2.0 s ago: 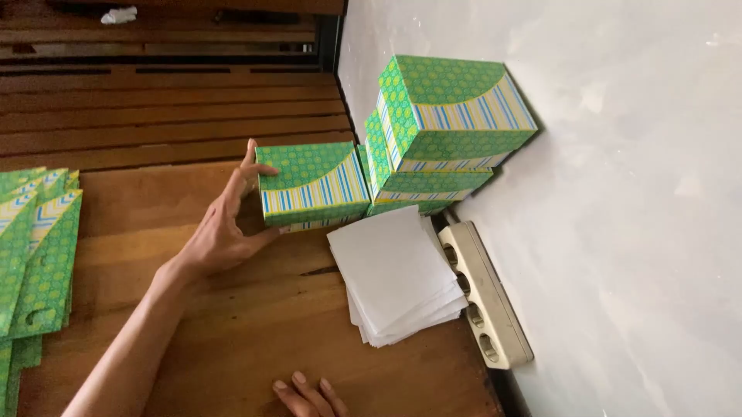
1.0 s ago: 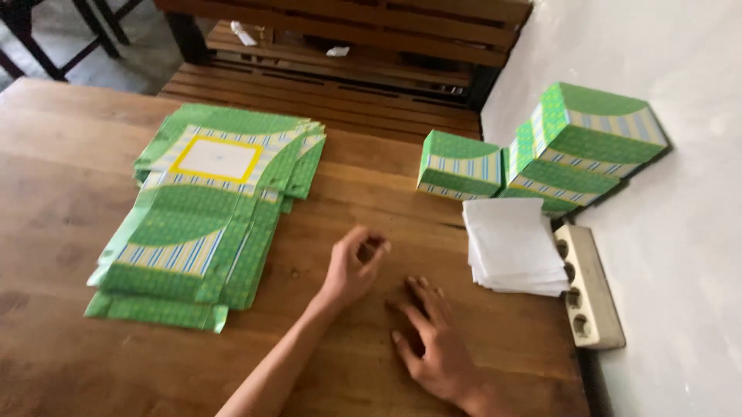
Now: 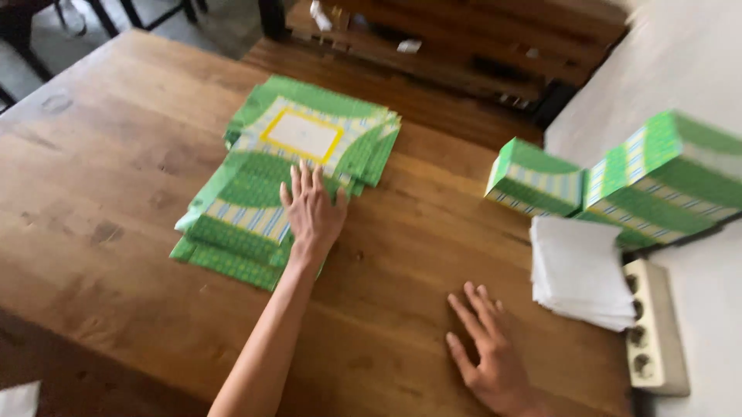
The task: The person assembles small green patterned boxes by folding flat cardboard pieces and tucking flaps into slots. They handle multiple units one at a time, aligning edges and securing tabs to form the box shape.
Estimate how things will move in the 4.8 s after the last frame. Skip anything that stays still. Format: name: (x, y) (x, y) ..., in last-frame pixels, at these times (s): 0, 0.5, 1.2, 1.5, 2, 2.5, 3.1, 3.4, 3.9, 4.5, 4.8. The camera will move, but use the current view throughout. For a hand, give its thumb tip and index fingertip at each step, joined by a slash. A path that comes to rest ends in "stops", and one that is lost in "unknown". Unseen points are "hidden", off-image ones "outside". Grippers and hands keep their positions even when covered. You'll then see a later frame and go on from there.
flat green patterned cardboard box blank: (282, 170) (282, 170) (295, 168) (289, 157) (291, 137) (433, 238) (432, 324) (429, 306) (431, 311) (438, 315) (447, 347)
left hand: (341, 191)/(317, 165) (348, 194)/(320, 173) (336, 175)/(328, 176) (324, 161)/(326, 166) (308, 152)/(311, 141) (279, 150)/(336, 184) (419, 264)/(422, 227) (447, 301)/(448, 255) (445, 297)/(450, 257) (440, 297)/(453, 261) (396, 344)/(401, 292)
right hand: (452, 337)/(451, 298) (452, 337)/(451, 298) (396, 276)/(383, 271) (373, 172)/(348, 184) (360, 132)/(346, 136) (492, 213)/(482, 217) (459, 289)/(472, 260) (447, 304)/(461, 269) (475, 328)/(493, 298) (436, 360)/(449, 322) (444, 390)/(454, 349)

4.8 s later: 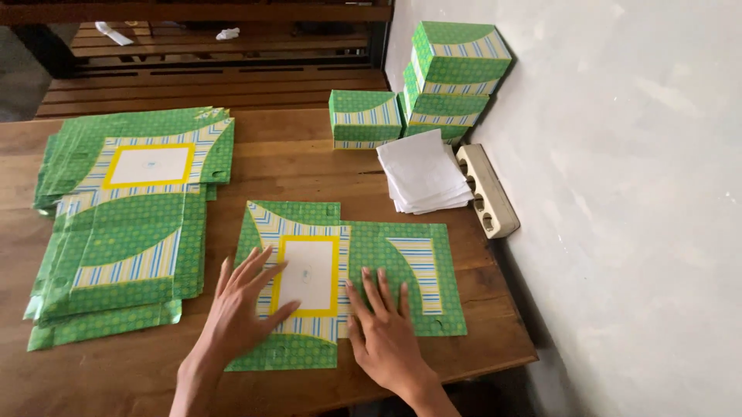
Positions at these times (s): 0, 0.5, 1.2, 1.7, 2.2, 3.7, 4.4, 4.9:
flat green patterned cardboard box blank: (342, 281) (342, 281) (338, 316) (362, 264) (396, 307) (360, 307) (314, 313) (321, 316)
left hand: (299, 305)/(286, 261) (288, 350)/(272, 293) (130, 330)/(188, 301) (224, 337)/(250, 279) (319, 326)/(312, 332) (353, 371)/(341, 296) (336, 339)/(307, 296) (362, 350)/(337, 285)
right hand: (348, 318)/(345, 283) (353, 321)/(351, 285) (324, 409)/(316, 392) (451, 296)/(428, 270) (493, 339)/(494, 323) (388, 350)/(389, 298) (417, 308)/(425, 270) (380, 322)/(397, 279)

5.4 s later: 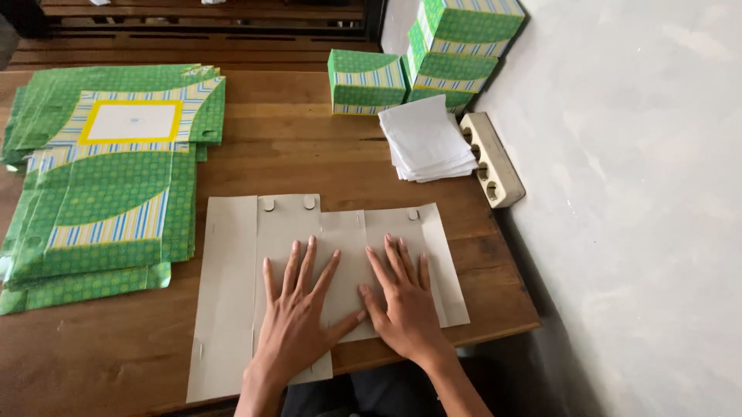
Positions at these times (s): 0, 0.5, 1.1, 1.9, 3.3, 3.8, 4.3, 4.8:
flat green patterned cardboard box blank: (321, 284) (321, 284) (321, 284) (321, 284) (332, 257) stops
left hand: (362, 313)/(338, 251) (362, 315)/(340, 252) (281, 286)/(243, 235) (279, 287)/(241, 236) (434, 293)/(440, 232) (437, 292)/(445, 227) (434, 309)/(440, 231) (431, 286)/(426, 252)
right hand: (362, 288)/(368, 247) (375, 287)/(379, 248) (407, 267)/(409, 234) (416, 278)/(427, 238) (449, 283)/(436, 270) (448, 279)/(442, 261) (444, 285)/(446, 257) (440, 291)/(448, 252)

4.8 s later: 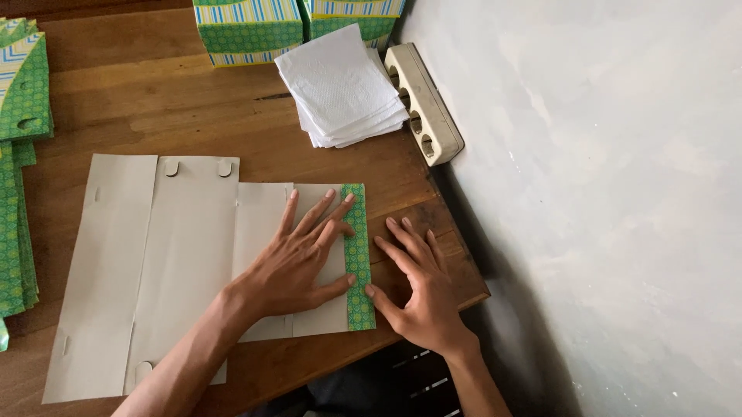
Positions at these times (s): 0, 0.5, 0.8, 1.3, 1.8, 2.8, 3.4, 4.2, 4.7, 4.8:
left hand: (357, 279)/(350, 238) (358, 281)/(349, 234) (353, 283)/(346, 240) (354, 284)/(347, 239) (358, 282)/(350, 240) (353, 283)/(349, 238) (354, 281)/(350, 234) (349, 279)/(349, 203) (347, 282)/(344, 203) (349, 281)/(349, 211)
right hand: (367, 287)/(373, 237) (361, 219)/(381, 214) (360, 211)/(380, 210) (356, 328)/(374, 236) (364, 283)/(384, 225) (368, 294)/(383, 208) (363, 258)/(389, 197) (377, 277)/(344, 266) (391, 259)/(384, 258) (391, 255)/(393, 257)

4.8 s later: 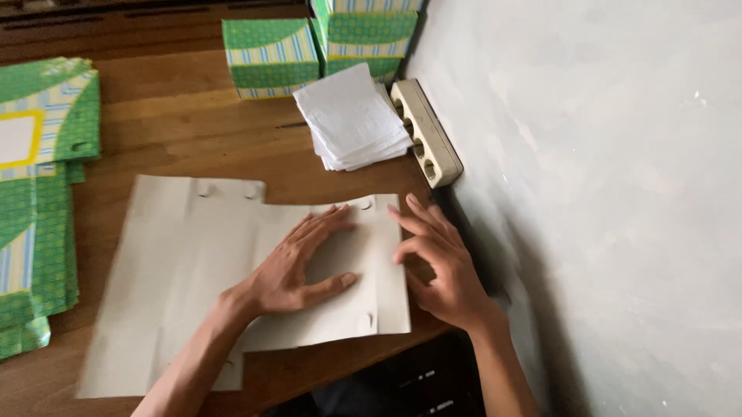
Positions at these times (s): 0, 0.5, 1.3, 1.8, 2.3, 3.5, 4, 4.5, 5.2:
flat green patterned cardboard box blank: (253, 279) (222, 312) (263, 306) (263, 276) stops
left hand: (354, 287)/(356, 224) (14, 352)/(45, 356) (286, 292)/(237, 216) (367, 300)/(353, 248) (366, 320)/(368, 242) (363, 319)/(361, 269) (363, 321)/(361, 272) (363, 321)/(362, 266) (362, 321)/(373, 248)
right hand: (393, 265)/(395, 266) (411, 256)/(414, 242) (394, 268)/(394, 253) (384, 278)/(377, 255) (376, 280)/(379, 248) (378, 223)/(386, 193) (368, 297)/(392, 232) (368, 307)/(388, 238) (377, 236)/(402, 201)

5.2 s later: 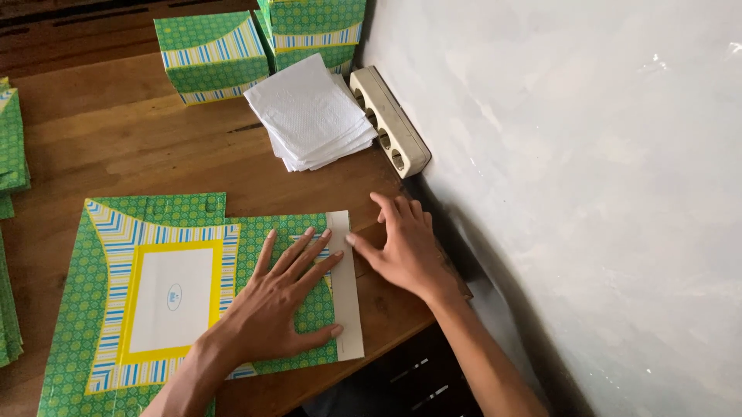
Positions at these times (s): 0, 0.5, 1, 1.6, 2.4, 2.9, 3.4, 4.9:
flat green patterned cardboard box blank: (224, 297) (224, 296) (223, 296) (222, 301) (221, 302) (189, 326) (89, 389) (183, 268)
left hand: (343, 329)/(345, 252) (343, 328)/(345, 251) (342, 331)/(344, 252) (343, 331)/(318, 229) (295, 275)/(296, 212) (250, 406)/(220, 311) (57, 416)/(46, 362) (275, 347)/(227, 284)
right hand: (350, 238)/(372, 198) (352, 250)/(366, 203) (348, 321)/(359, 227) (338, 263)/(345, 204) (367, 307)/(359, 292) (342, 312)/(356, 301) (327, 322)/(347, 314) (287, 372)/(298, 356)

